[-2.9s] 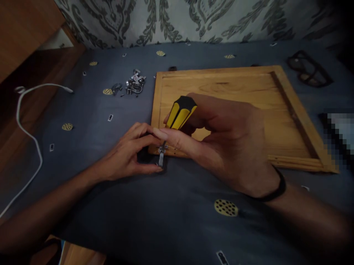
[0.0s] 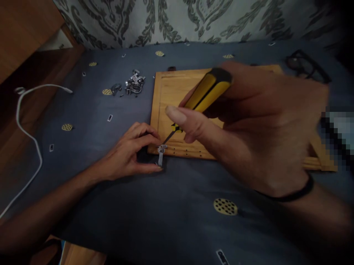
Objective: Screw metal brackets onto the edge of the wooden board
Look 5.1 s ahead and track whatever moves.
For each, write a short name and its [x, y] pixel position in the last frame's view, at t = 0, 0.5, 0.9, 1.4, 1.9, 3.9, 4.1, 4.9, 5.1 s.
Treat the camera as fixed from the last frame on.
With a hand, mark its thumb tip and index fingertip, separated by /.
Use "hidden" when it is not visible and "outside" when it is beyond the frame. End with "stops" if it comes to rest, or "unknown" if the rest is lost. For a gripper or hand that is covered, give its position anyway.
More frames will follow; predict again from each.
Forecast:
yellow and black screwdriver: [196, 102] [184, 115] [182, 119] [178, 120] [180, 116] [177, 110] [177, 110] [179, 108] [181, 107]
right hand: [159, 112]/[192, 124] [154, 122]/[186, 129] [155, 127]/[173, 130] [154, 127]/[183, 134] [155, 122]/[180, 135] [157, 115]/[188, 130] [157, 116]/[186, 130] [158, 113]/[181, 125] [159, 113]/[183, 125]

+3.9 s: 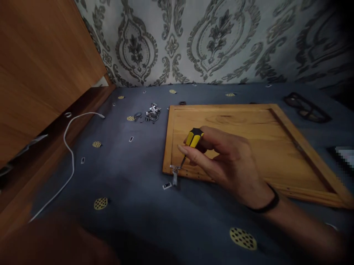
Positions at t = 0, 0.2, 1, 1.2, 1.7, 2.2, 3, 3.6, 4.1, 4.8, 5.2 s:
yellow and black screwdriver: [191, 143] [191, 143] [192, 141] [193, 141] [195, 141] [195, 141] [196, 141] [195, 141] [196, 141] [196, 141] [202, 139]
right hand: [177, 145]/[199, 157] [177, 145]/[197, 157] [178, 143]/[194, 152] [178, 143]/[195, 153] [181, 143]/[203, 155] [180, 144]/[205, 155] [181, 144]/[209, 154] [182, 144]/[206, 153] [182, 143]/[200, 153] [180, 144]/[201, 154] [182, 144]/[203, 157]

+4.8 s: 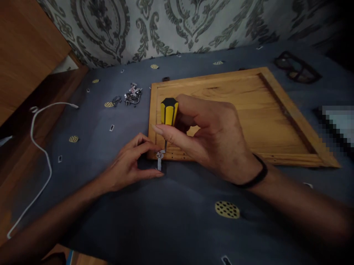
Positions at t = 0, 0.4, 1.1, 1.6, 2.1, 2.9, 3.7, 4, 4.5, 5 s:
yellow and black screwdriver: [169, 118] [171, 113] [162, 126] [161, 131] [160, 132] [144, 127] hidden [158, 121] [156, 126] [158, 131]
right hand: [150, 125]/[177, 133] [148, 123]/[176, 136] [142, 134]/[166, 145] [133, 147]/[167, 145] [136, 144]/[169, 147] [125, 144]/[160, 144] [130, 119]/[175, 126] [130, 136]/[162, 135] [133, 138]/[161, 136] [130, 147]/[170, 140]

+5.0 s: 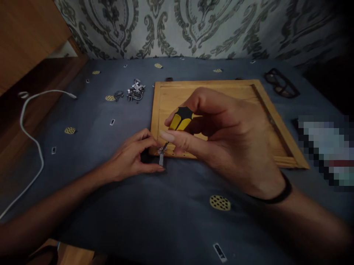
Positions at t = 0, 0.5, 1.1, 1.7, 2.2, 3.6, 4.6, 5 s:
yellow and black screwdriver: [178, 124] [190, 113] [182, 119] [186, 117] [180, 121] [200, 108] [187, 119] [189, 121]
right hand: [151, 137]/[186, 134] [158, 125]/[210, 126] [157, 128]/[195, 128] [157, 130]/[203, 129] [154, 131]/[190, 128] [165, 119]/[192, 125] [162, 130]/[182, 126] [164, 133]/[186, 133]

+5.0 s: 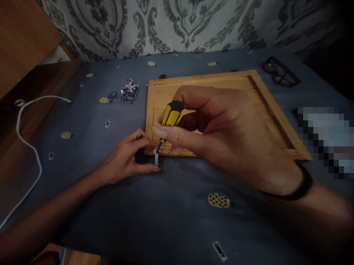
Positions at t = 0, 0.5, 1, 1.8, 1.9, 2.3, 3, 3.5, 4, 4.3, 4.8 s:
yellow and black screwdriver: [170, 120] [169, 119] [166, 124] [178, 118] [177, 120] [175, 122] [171, 126] [173, 127] [182, 110] [177, 116] [171, 123]
right hand: [142, 134]/[170, 132] [147, 137]/[164, 136] [147, 138]/[171, 140] [148, 123]/[188, 130] [145, 129]/[186, 132] [139, 134]/[179, 132] [148, 136]/[185, 137] [148, 139]/[185, 139] [155, 117]/[198, 123] [145, 125]/[184, 129] [146, 136]/[169, 126]

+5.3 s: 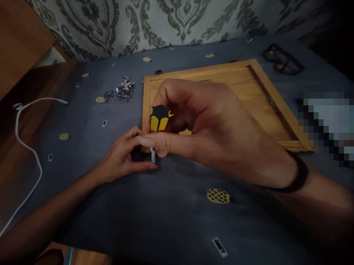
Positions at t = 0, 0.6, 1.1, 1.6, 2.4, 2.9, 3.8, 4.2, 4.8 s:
yellow and black screwdriver: [158, 124] [183, 90] [163, 115] [160, 117] [154, 121] [149, 126] [162, 110] [158, 116] [157, 115]

